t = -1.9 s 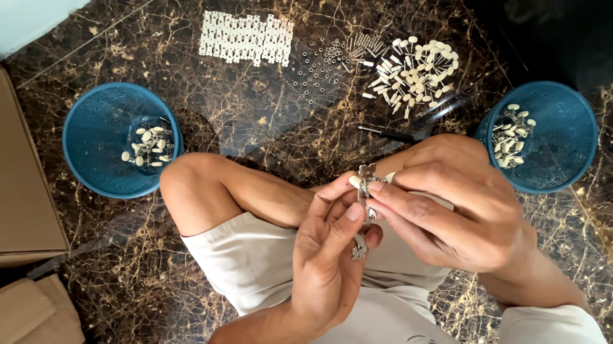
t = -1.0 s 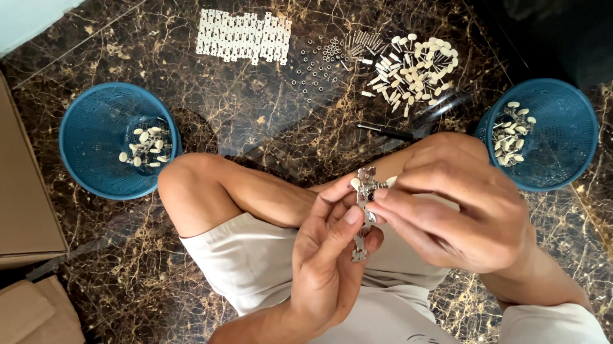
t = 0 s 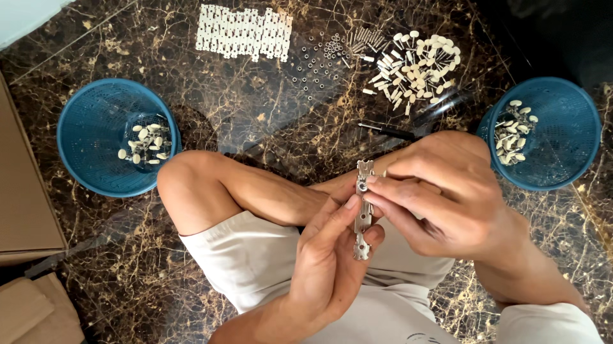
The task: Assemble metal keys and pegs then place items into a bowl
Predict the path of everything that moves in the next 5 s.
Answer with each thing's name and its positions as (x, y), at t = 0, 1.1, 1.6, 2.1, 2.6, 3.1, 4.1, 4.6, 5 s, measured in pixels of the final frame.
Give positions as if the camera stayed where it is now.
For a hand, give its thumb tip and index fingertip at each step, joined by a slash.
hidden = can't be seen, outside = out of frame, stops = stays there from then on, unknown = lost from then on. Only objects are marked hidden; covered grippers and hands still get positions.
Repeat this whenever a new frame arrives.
left hand: (357, 201)/(365, 187) (349, 198)/(351, 178) (354, 199)/(359, 178) (355, 199)/(362, 182) (355, 200)/(363, 182) (355, 201)/(361, 183) (357, 201)/(364, 183) (349, 201)/(357, 183) (349, 202)/(357, 182)
right hand: (363, 194)/(369, 184) (368, 193)/(362, 179) (369, 194)/(368, 183) (367, 194)/(371, 181) (374, 191)/(369, 185) (380, 190)/(376, 188) (370, 193)/(377, 182) (395, 133)/(399, 123) (394, 132)/(396, 125)

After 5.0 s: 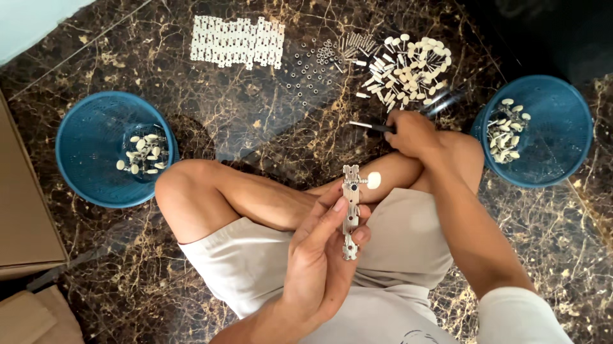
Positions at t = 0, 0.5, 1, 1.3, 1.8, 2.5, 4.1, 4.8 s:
metal tuner plate with cream key and peg: (351, 204) (352, 208) (352, 210) (353, 210) (355, 209) (364, 210) (365, 208) (362, 204)
black-handled screwdriver: (381, 128) (486, 176) (437, 193) (426, 188) (425, 199) (442, 269) hidden (438, 274)
left hand: (342, 204)/(350, 185) (342, 208)/(348, 190) (343, 209)/(353, 186) (344, 209)/(353, 190) (346, 206)/(354, 189) (354, 226)/(351, 194) (355, 224)/(350, 194) (350, 221)/(345, 192)
right hand: (388, 134)/(390, 127) (465, 172)/(469, 154) (437, 203)/(497, 177) (435, 202)/(435, 168) (465, 217)/(478, 189) (495, 335)/(509, 308) unknown

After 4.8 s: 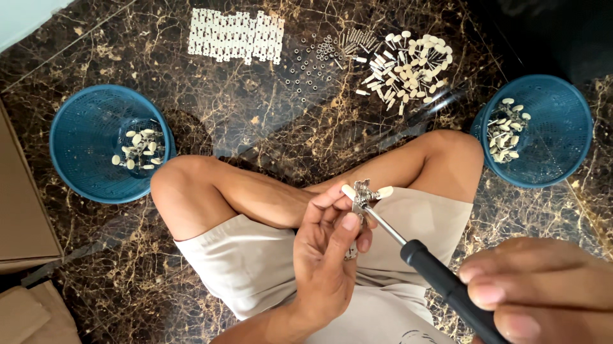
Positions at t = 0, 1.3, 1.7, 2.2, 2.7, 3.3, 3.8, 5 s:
metal tuner plate with cream key and peg: (360, 203) (363, 201) (359, 200) (360, 199) (360, 198) (361, 197) (357, 194) (350, 191)
black-handled screwdriver: (436, 274) (431, 276) (413, 270) (414, 270) (413, 267) stops
left hand: (348, 219)/(343, 190) (351, 216)/(347, 188) (350, 216)/(344, 183) (350, 215)/(344, 182) (350, 214)/(344, 181) (350, 214)/(343, 180) (348, 213)/(340, 178) (342, 210)/(333, 175)
right hand: (491, 342)/(502, 314) (455, 334)/(490, 311) (464, 335)/(456, 333) (467, 340)/(455, 335) outside/(455, 330) (449, 335)/(468, 325) (447, 320)/(472, 312) (444, 320)/(452, 298)

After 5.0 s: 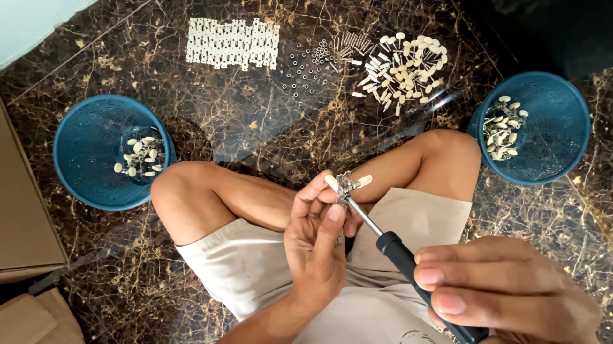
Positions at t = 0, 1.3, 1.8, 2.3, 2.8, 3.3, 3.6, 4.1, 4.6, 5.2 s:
metal tuner plate with cream key and peg: (343, 191) (322, 185) (327, 188) (329, 186) (331, 183) (343, 189) (352, 193) (352, 185) stops
black-handled screwdriver: (404, 262) (411, 215) (406, 211) (415, 215) (406, 230) (422, 243) (415, 222) (422, 237) (419, 251) (421, 255)
left hand: (335, 210)/(326, 176) (320, 207)/(290, 180) (320, 212)/(286, 185) (320, 207)/(293, 175) (322, 201)/(302, 170) (336, 201)/(330, 173) (346, 199)/(340, 171) (346, 200)/(335, 164) (343, 203)/(332, 167) (343, 205)/(330, 168)
right hand: (433, 316)/(440, 294) (430, 236)/(447, 223) (413, 219)/(411, 198) (411, 229)/(419, 197) (414, 253)/(410, 215) (383, 254)/(426, 221) (426, 256)/(465, 245) (462, 299)/(473, 286) (461, 312)/(490, 329) (453, 313)/(465, 282)

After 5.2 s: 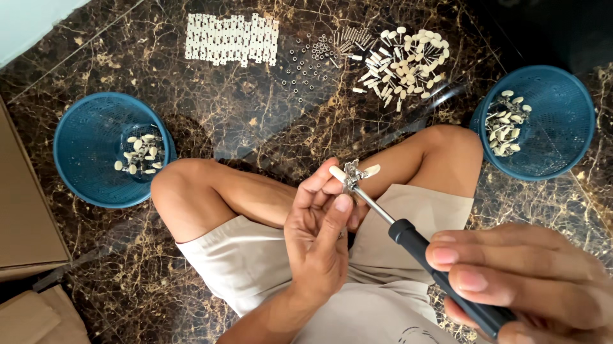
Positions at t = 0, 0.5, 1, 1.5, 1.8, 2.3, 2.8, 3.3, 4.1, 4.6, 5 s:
metal tuner plate with cream key and peg: (350, 179) (347, 177) (346, 177) (332, 179) (335, 182) (347, 186) (348, 182) (348, 179) (347, 179) (344, 177) (345, 173)
black-handled screwdriver: (421, 250) (430, 249) (429, 242) (427, 215) (413, 196) (382, 198) (377, 195) (415, 195) (410, 204) (409, 204) (375, 186)
left hand: (342, 201)/(330, 163) (341, 200)/(326, 161) (339, 198)/(323, 162) (328, 203)/(296, 171) (330, 206)/(293, 175) (336, 211)/(306, 171) (338, 203)/(309, 165) (336, 200)/(307, 160) (336, 199)/(307, 159) (333, 197)/(304, 158) (334, 193)/(305, 154)
right hand: (453, 309)/(466, 278) (452, 322)/(494, 287) (463, 306)/(468, 233) (464, 260)/(463, 224) (416, 205)/(419, 188) (408, 212)/(391, 196) (402, 208)/(385, 195) (423, 201)/(387, 187) (393, 220)/(390, 189) (393, 220)/(386, 188) (392, 207)/(385, 187)

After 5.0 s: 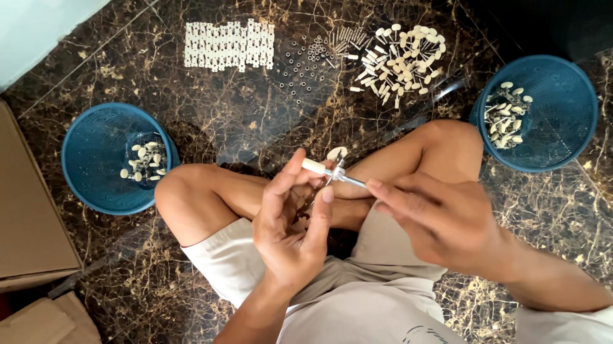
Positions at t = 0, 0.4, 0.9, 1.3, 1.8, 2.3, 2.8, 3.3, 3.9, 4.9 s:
black-handled screwdriver: (366, 184) (399, 192) (396, 191) (396, 190) (387, 196) (388, 194) (387, 201) (389, 196) (396, 179) (387, 191)
right hand: (384, 204)/(374, 184) (407, 203)/(370, 186) (412, 194)/(369, 184) (395, 201)/(371, 183) (389, 202)/(370, 179) (385, 204)/(366, 178) (377, 210)/(365, 180) (378, 209)/(369, 180) (387, 188)/(364, 173) (382, 200)/(363, 170)

